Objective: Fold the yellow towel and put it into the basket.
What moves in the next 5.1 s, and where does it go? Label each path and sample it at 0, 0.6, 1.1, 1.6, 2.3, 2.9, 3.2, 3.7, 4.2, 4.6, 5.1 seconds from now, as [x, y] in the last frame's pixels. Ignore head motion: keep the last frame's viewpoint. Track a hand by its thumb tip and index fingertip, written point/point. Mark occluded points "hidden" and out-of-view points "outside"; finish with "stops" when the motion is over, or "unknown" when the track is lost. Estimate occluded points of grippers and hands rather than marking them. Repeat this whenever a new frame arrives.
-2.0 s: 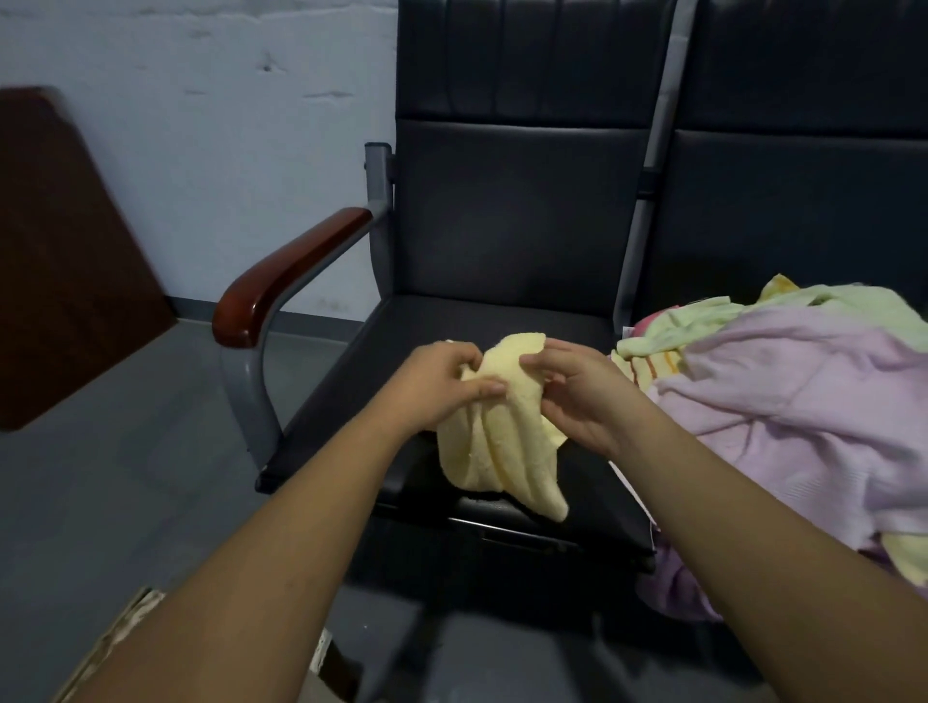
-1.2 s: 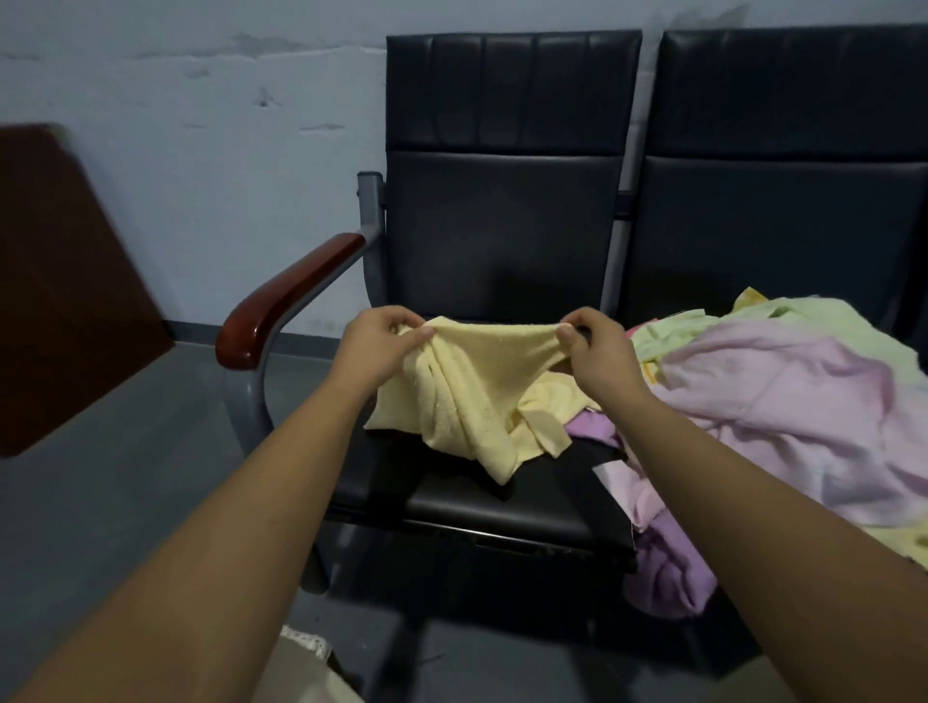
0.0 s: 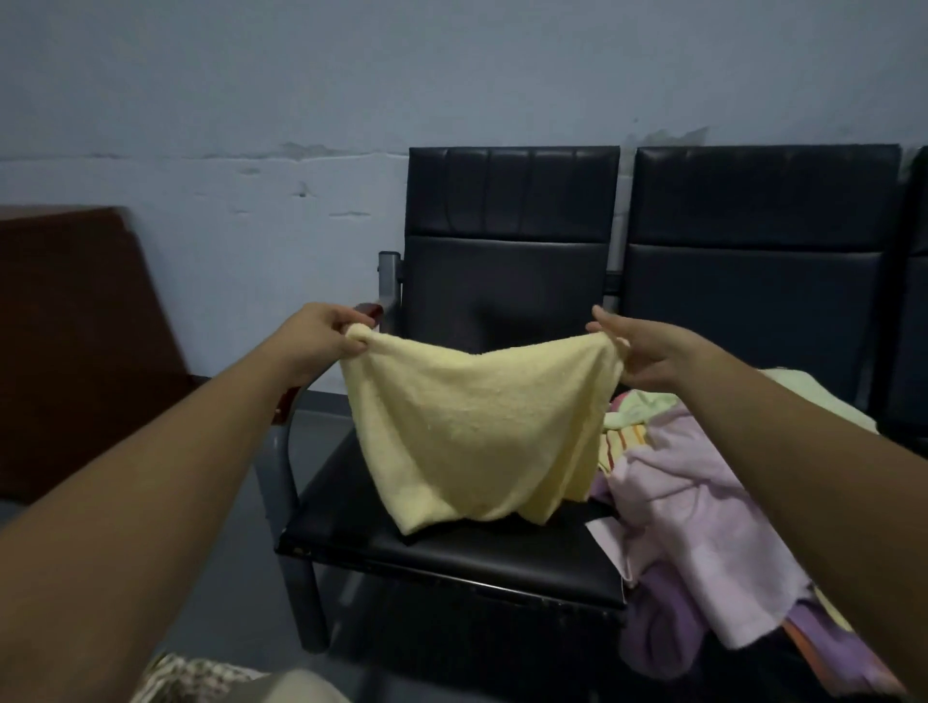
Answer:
yellow towel: [478, 431] [460, 367] [447, 388] [464, 412] [479, 326] [460, 453] [463, 507] [460, 481] [457, 486] [453, 495] [483, 494]
left hand: [365, 349]/[375, 328] [349, 267]/[351, 270] [344, 315]/[339, 317] [350, 293]/[347, 295] [359, 231]/[362, 229] [345, 418]/[348, 429] [351, 461]/[355, 476] [362, 416]/[361, 425] [388, 479]/[361, 475] [393, 454]/[384, 444] [412, 468]/[409, 478]
right hand: [585, 322]/[578, 335] [558, 258]/[559, 255] [565, 338]/[560, 324] [587, 286]/[589, 290] [592, 219]/[589, 215] [582, 434]/[578, 432] [580, 481]/[573, 478] [546, 425]/[550, 424] [446, 500]/[452, 475] [454, 508]/[459, 485] [462, 503]/[473, 501]

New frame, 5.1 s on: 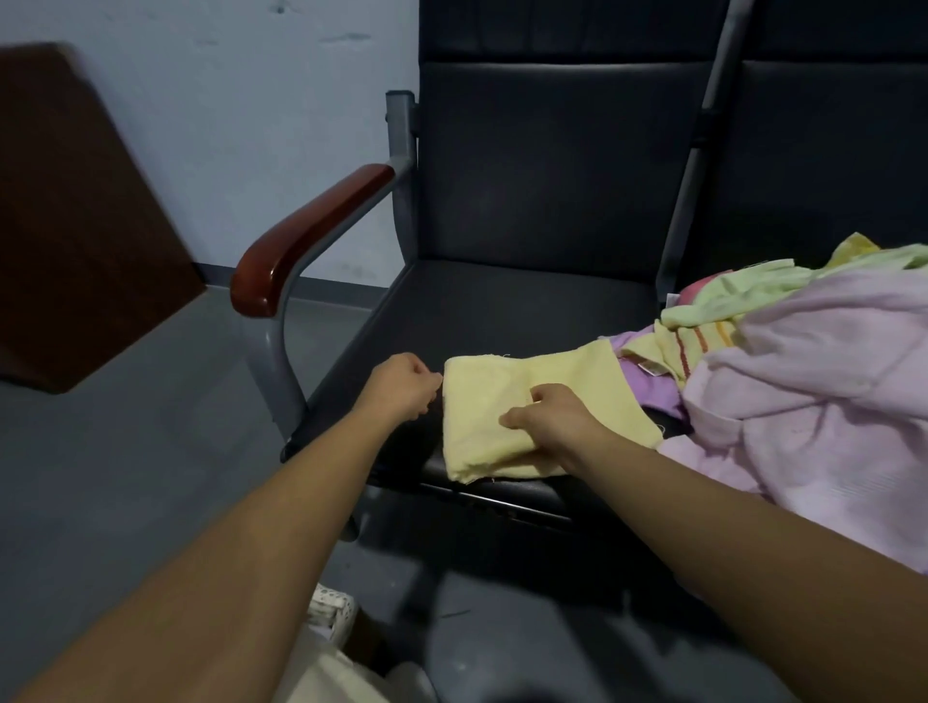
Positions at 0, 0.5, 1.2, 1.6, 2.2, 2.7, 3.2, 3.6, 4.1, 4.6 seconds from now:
yellow towel: [525, 406] [526, 408] [495, 424] [520, 414] [461, 366] [36, 436] outside outside outside outside
left hand: [436, 373]/[432, 385] [473, 404]/[451, 409] [501, 323]/[495, 345] [492, 381]/[471, 397] [451, 326]/[449, 319] [54, 388]/[77, 371] outside outside outside outside
right hand: [499, 416]/[512, 412] [522, 428]/[513, 398] [522, 334]/[506, 374] [547, 391]/[549, 392] [499, 326]/[495, 343] [124, 357]/[144, 363] outside/[115, 699] outside outside outside

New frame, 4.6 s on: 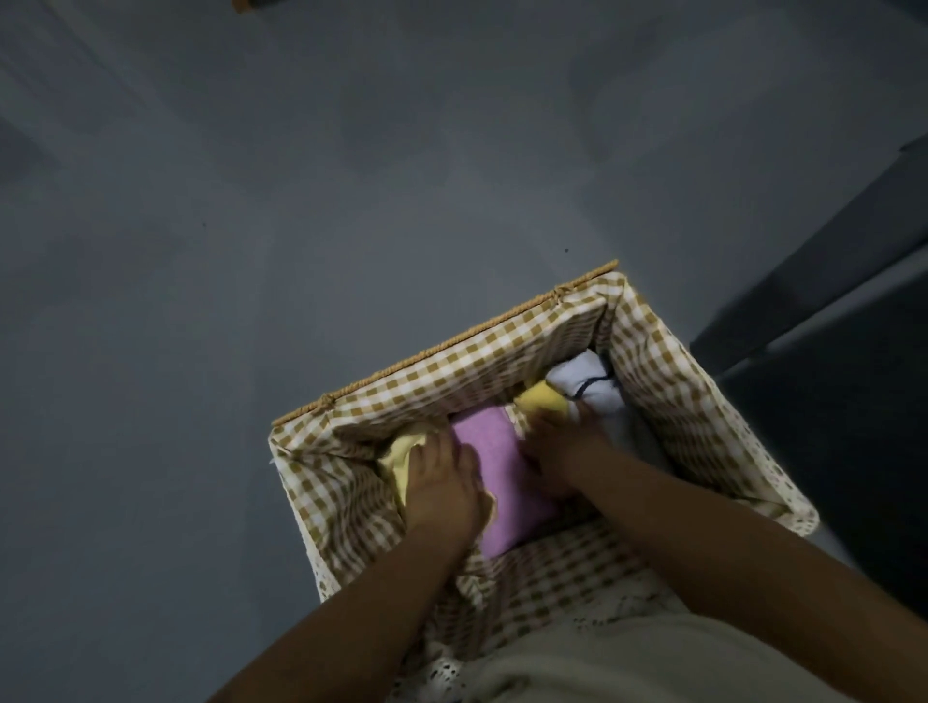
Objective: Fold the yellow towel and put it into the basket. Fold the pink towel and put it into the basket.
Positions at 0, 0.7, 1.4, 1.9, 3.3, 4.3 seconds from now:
yellow towel: [405, 464] [457, 521] hidden hidden hidden hidden
left hand: [483, 506]/[459, 472] [519, 425]/[501, 413] unknown
right hand: [553, 524]/[553, 483] [557, 398]/[566, 383] unknown

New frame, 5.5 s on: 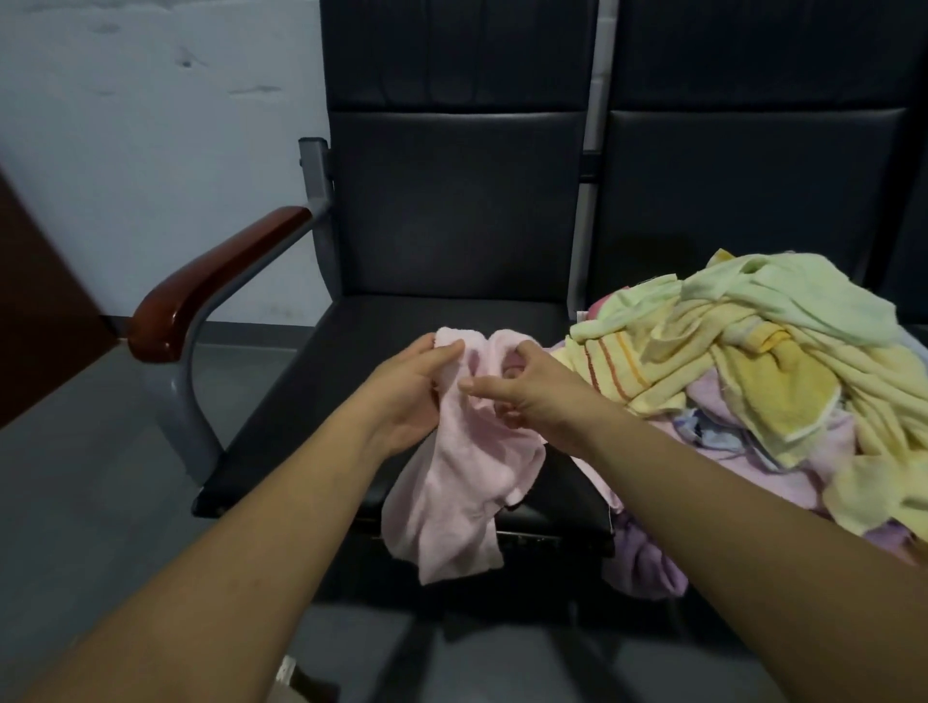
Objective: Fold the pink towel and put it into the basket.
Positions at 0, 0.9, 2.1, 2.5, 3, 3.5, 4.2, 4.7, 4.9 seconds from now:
pink towel: [464, 457] [458, 441] [477, 478] [491, 474] [461, 478] [467, 441] [487, 416] [456, 338] [445, 207]
left hand: [463, 349]/[477, 349] [408, 347]/[397, 360] [490, 376]/[479, 358] [461, 370]/[455, 416] [383, 312]/[403, 351] [297, 240]/[301, 249] [268, 209]/[300, 209] [282, 160]/[282, 170] [267, 80]/[256, 54]
right hand: [461, 384]/[479, 360] [520, 336]/[517, 335] [474, 372]/[476, 373] [504, 361]/[491, 355] [514, 354]/[502, 356] [586, 250]/[589, 273] [659, 190]/[667, 190] [595, 146]/[590, 144] [597, 25]/[593, 15]

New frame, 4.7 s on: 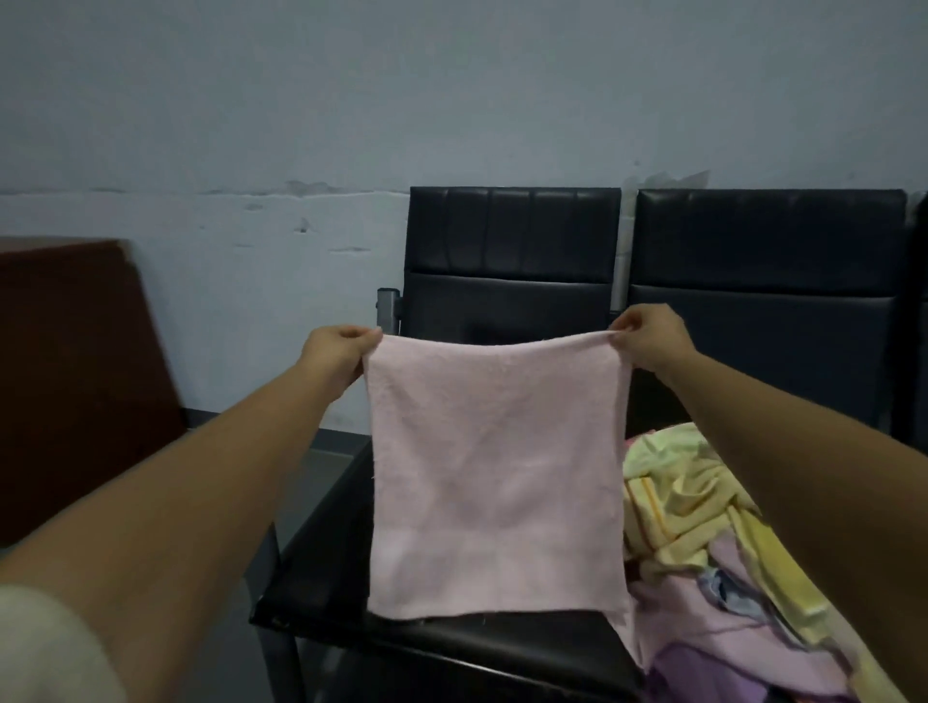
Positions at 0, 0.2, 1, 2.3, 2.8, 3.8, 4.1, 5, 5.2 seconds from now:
pink towel: [497, 478] [495, 372] [458, 523] [454, 531] [439, 551] [446, 555] [441, 548] [483, 557] [475, 566]
left hand: [382, 337]/[379, 341] [381, 287]/[376, 269] [337, 496]/[350, 503] [384, 526]/[355, 517] [372, 468]/[367, 475] [394, 550]/[375, 559] [375, 535]/[366, 536] [447, 531]/[440, 538] [466, 524]/[456, 540]
right hand: [613, 336]/[609, 335] [612, 260]/[609, 252] [596, 514]/[586, 511] [442, 549]/[448, 518] [413, 544]/[419, 533] [431, 561]/[448, 516] [421, 575]/[417, 550] [501, 554]/[503, 545] [491, 523]/[482, 532]

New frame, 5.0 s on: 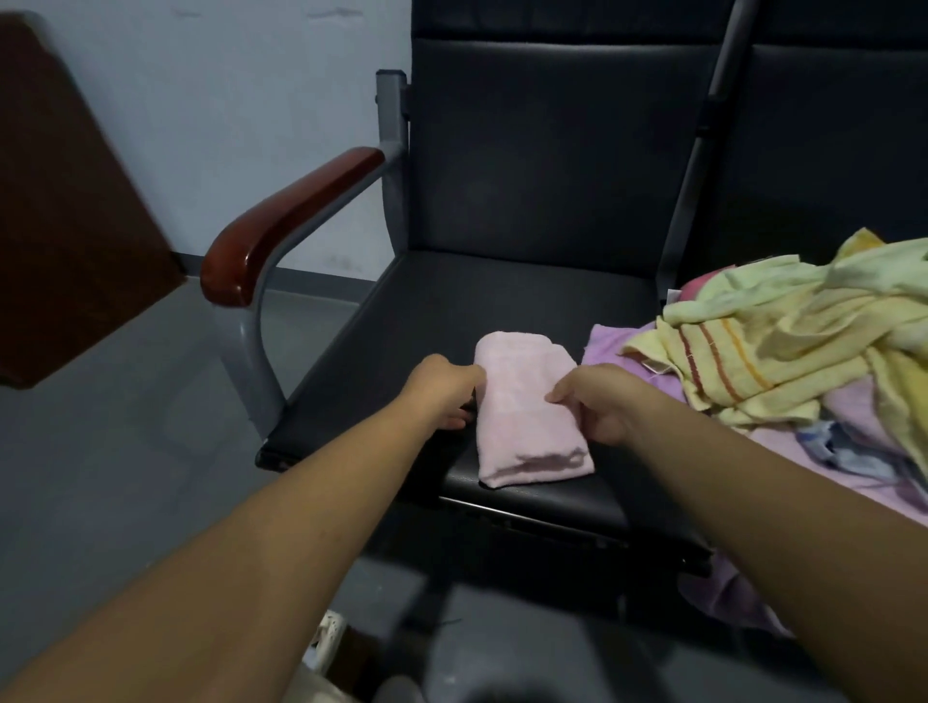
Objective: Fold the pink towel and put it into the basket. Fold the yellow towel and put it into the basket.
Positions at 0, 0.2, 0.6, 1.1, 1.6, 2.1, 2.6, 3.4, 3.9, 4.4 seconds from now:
pink towel: [528, 409] [518, 418] [461, 361] [172, 368] [67, 668] outside outside hidden hidden hidden
pale yellow-green towel: [798, 283] [798, 283] [798, 283] [798, 283] [798, 283] [798, 283] [798, 283] [798, 283] outside outside
left hand: [481, 379]/[472, 386] [505, 371]/[491, 389] [451, 313]/[442, 310] [160, 329]/[156, 299] [41, 646]/[49, 618] outside outside [597, 279]/[583, 283] [688, 387]/[691, 375] [734, 264]/[750, 303]
right hand: [548, 406]/[547, 395] [536, 370]/[524, 380] [496, 333]/[491, 342] [220, 308]/[241, 325] [112, 603]/[129, 601] outside [154, 649]/[178, 638] [771, 279]/[779, 262] [837, 320]/[827, 283] [793, 294]/[779, 295]

